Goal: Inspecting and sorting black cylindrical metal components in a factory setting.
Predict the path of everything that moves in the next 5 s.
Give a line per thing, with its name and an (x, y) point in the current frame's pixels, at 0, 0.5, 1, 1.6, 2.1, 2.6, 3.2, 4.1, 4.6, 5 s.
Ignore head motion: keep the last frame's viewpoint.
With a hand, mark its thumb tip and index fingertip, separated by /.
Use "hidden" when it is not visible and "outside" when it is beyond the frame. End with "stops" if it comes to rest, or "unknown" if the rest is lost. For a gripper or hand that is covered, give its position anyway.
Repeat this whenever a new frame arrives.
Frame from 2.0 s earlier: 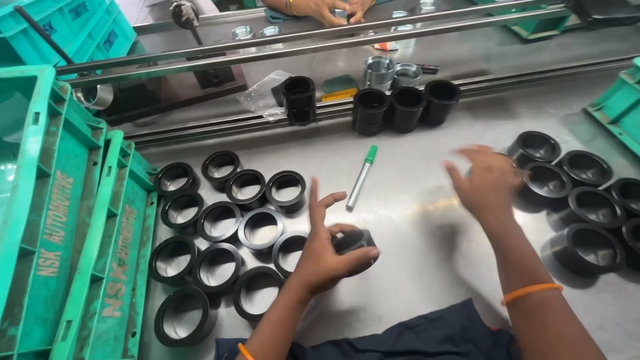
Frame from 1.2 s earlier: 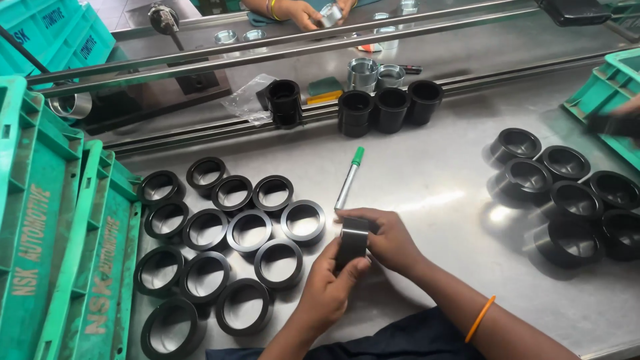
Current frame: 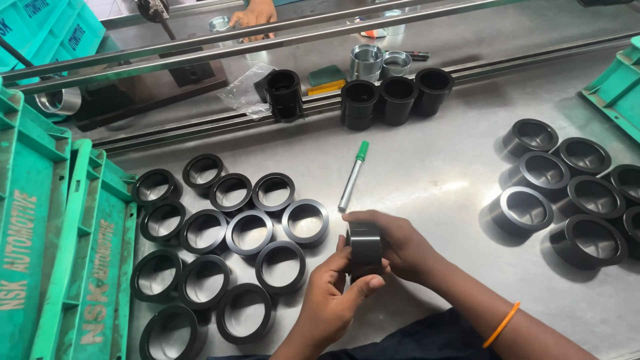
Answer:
black metal ring: (305, 223) (305, 223) (305, 223) (305, 223) (309, 202) (275, 180) (235, 158) hidden hidden hidden
black metal ring: (364, 250) (344, 241) (325, 255) (285, 275) (287, 253) (198, 247) (14, 256) hidden hidden hidden
black metal ring: (273, 193) (273, 193) (273, 193) (273, 193) (273, 193) (279, 198) (224, 183) hidden hidden hidden
black metal ring: (249, 233) (249, 233) (249, 233) (249, 233) (249, 233) (249, 233) (249, 233) (249, 233) (275, 242) (250, 200)
black metal ring: (281, 266) (281, 266) (281, 266) (288, 265) (292, 264) (220, 270) (42, 245) hidden hidden hidden
black metal ring: (170, 335) (170, 335) (170, 335) (170, 335) (170, 335) (170, 335) (170, 335) (205, 313) (239, 304) (257, 304)
black metal ring: (245, 313) (245, 313) (245, 313) (245, 313) (245, 313) (245, 313) (245, 313) (245, 313) (245, 313) (261, 315)
left hand: (382, 280)/(382, 263) (319, 236)/(333, 240) (288, 228)/(319, 217) (309, 286)/(303, 246) (305, 285)/(305, 238) (228, 255)/(196, 221) outside (230, 332)/(217, 328) (271, 330)/(254, 324) (275, 330)/(269, 325)
right hand: (360, 250)/(346, 224) (357, 238)/(343, 213) (365, 272)/(344, 253) (326, 262)/(315, 236) (317, 231)/(316, 218) (285, 214)/(280, 196) (232, 192)/(239, 175) outside (272, 273)/(267, 259) (251, 229)/(251, 214)

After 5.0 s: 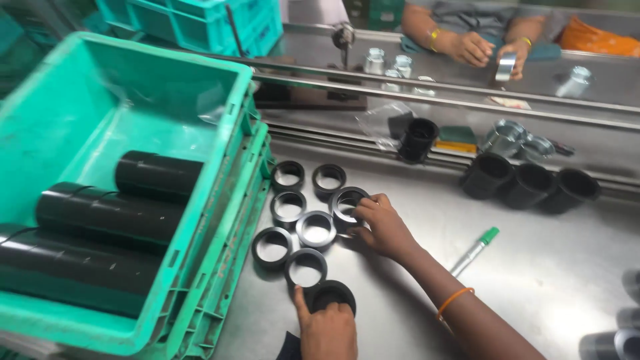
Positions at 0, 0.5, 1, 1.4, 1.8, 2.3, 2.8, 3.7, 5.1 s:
black metal ring: (288, 176) (288, 176) (288, 176) (288, 176) (288, 176) (288, 176) (288, 176) (288, 176) (289, 214)
black metal ring: (289, 207) (289, 207) (289, 207) (289, 207) (289, 207) (289, 207) (289, 207) (289, 207) (344, 234)
black metal ring: (347, 217) (369, 200) (211, 123) hidden hidden hidden hidden hidden hidden
black metal ring: (316, 229) (316, 229) (316, 229) (316, 229) (314, 235) (328, 188) (327, 176) hidden hidden
black metal ring: (350, 204) (376, 182) (248, 101) (239, 148) hidden hidden hidden hidden hidden
black metal ring: (272, 246) (272, 246) (272, 246) (272, 246) (272, 246) (261, 253) (299, 265) (70, 102) hidden
black metal ring: (306, 269) (306, 269) (306, 269) (306, 269) (306, 269) (306, 269) (302, 276) (78, 135) hidden
black metal ring: (330, 298) (188, 160) hidden hidden hidden hidden hidden hidden hidden
black metal ring: (331, 310) (207, 175) hidden hidden hidden hidden hidden hidden hidden
left hand: (342, 329)/(337, 322) (221, 197)/(203, 193) (144, 155)/(127, 155) (134, 147)/(93, 132) (270, 313)/(259, 283) (273, 270)/(262, 257) (312, 293)/(310, 288) (91, 108)/(46, 112) (307, 224)/(297, 224)
right hand: (352, 230)/(357, 217) (369, 214)/(374, 192) (228, 150)/(191, 76) (206, 162)/(193, 161) (321, 257)/(308, 245) (324, 214)/(329, 199) (314, 201)/(325, 183) (137, 137)/(110, 123) (340, 256)/(351, 244)

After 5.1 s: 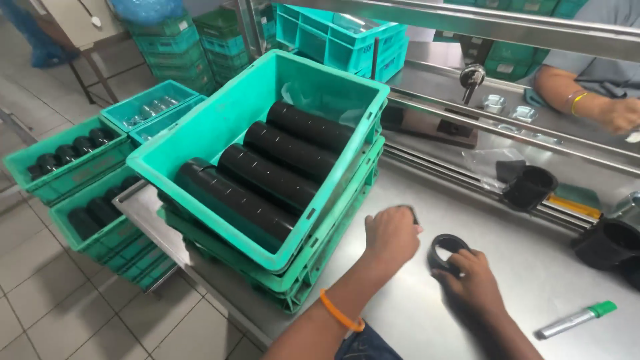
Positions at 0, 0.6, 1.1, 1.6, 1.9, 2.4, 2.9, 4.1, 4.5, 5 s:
black metal ring: (448, 253) (312, 131) hidden hidden hidden hidden hidden hidden hidden hidden
black metal ring: hidden hidden hidden hidden outside outside (589, 353) (591, 354) (544, 326) (535, 343)
left hand: (421, 230)/(410, 227) (260, 145)/(248, 142) (253, 155)/(231, 133) (553, 253)/(554, 224) outside outside outside outside (491, 288)/(533, 323) (524, 321)/(504, 280)
right hand: (434, 274)/(448, 268) (327, 171)/(313, 144) (254, 143)/(239, 131) outside outside outside/(572, 329) (558, 359)/(547, 335) (565, 352)/(558, 323) (530, 354)/(546, 321) outside/(498, 353)

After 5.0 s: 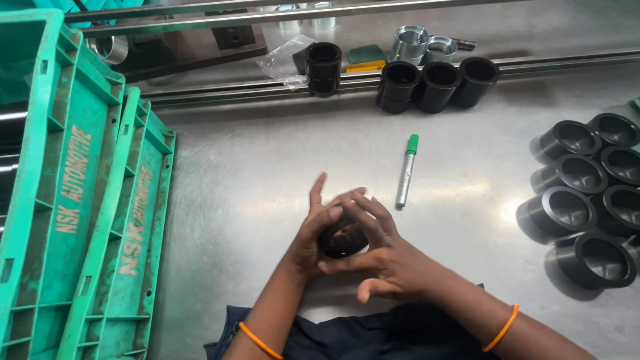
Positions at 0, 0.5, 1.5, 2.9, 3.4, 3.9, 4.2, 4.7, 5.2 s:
black metal ring: (343, 236) (321, 211) (322, 198) stops
black metal ring: (561, 211) (538, 202) (405, 211) (400, 221) (354, 214) (364, 232) (333, 214) (274, 222) (274, 222)
black metal ring: (575, 175) (575, 175) (575, 175) (575, 175) (575, 175) (575, 175) (581, 174) (404, 226) (406, 217)
left hand: (337, 214)/(322, 175) (333, 214)/(320, 170) (420, 242)/(422, 223) (411, 233)/(411, 222) (311, 202)/(356, 193) (375, 228)/(322, 171) (360, 227)/(344, 172) (395, 221)/(404, 221) (430, 248)/(422, 229)
right hand: (359, 290)/(338, 250) (521, 192)/(537, 182) (393, 211)/(384, 201) (395, 214)/(381, 194) (378, 249)/(366, 217) (417, 219)/(412, 212) (543, 172)/(573, 168) (414, 211)/(402, 190) (398, 213)/(387, 207)

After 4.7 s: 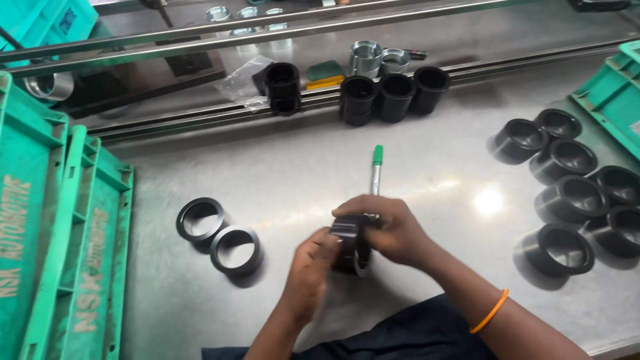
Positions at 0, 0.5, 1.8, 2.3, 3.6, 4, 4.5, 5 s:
black metal ring: (350, 243) (344, 218) (341, 215) (326, 212) (263, 238) (240, 214) stops
black metal ring: (558, 251) (558, 251) (558, 251) (558, 251) (545, 258) (362, 252) (348, 235) (350, 231)
left hand: (337, 239)/(351, 238) (370, 262)/(363, 244) (365, 260)/(359, 240) (330, 239)/(338, 239) (306, 242)/(296, 211) (334, 239)/(344, 239) (368, 261)/(367, 246) (366, 259)/(367, 247)
right hand: (357, 227)/(343, 207) (344, 230)/(335, 226) (340, 227)/(328, 217) (332, 229)/(323, 208) (525, 264)/(532, 237) (378, 243)/(361, 218) (344, 232)/(336, 214) (349, 234)/(340, 218)

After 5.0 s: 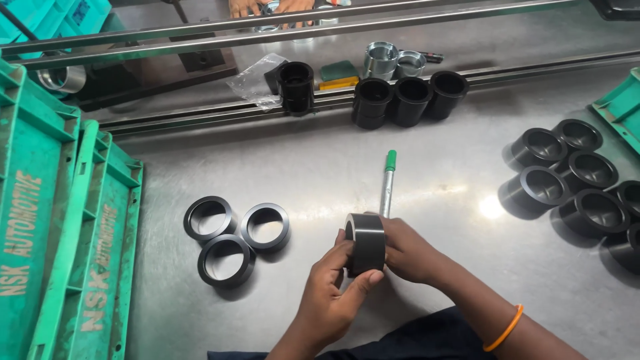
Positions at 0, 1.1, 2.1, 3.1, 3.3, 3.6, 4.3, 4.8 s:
black metal ring: (365, 244) (354, 245) (324, 275) (255, 256) stops
black metal ring: (536, 190) (536, 190) (536, 190) (357, 240) (364, 239) stops
left hand: (381, 272)/(382, 259) (372, 265)/(367, 246) (313, 264)/(292, 196) (368, 254)/(373, 240) (380, 267)/(378, 247) (386, 275)/(380, 254) (386, 272)/(378, 251) (385, 272)/(375, 248)
right hand: (363, 242)/(354, 225) (357, 235)/(345, 213) (379, 246)/(368, 246) (363, 227)/(351, 208) (360, 235)/(344, 226) (358, 239)/(349, 237) (356, 232)/(347, 214) (355, 238)/(345, 228)

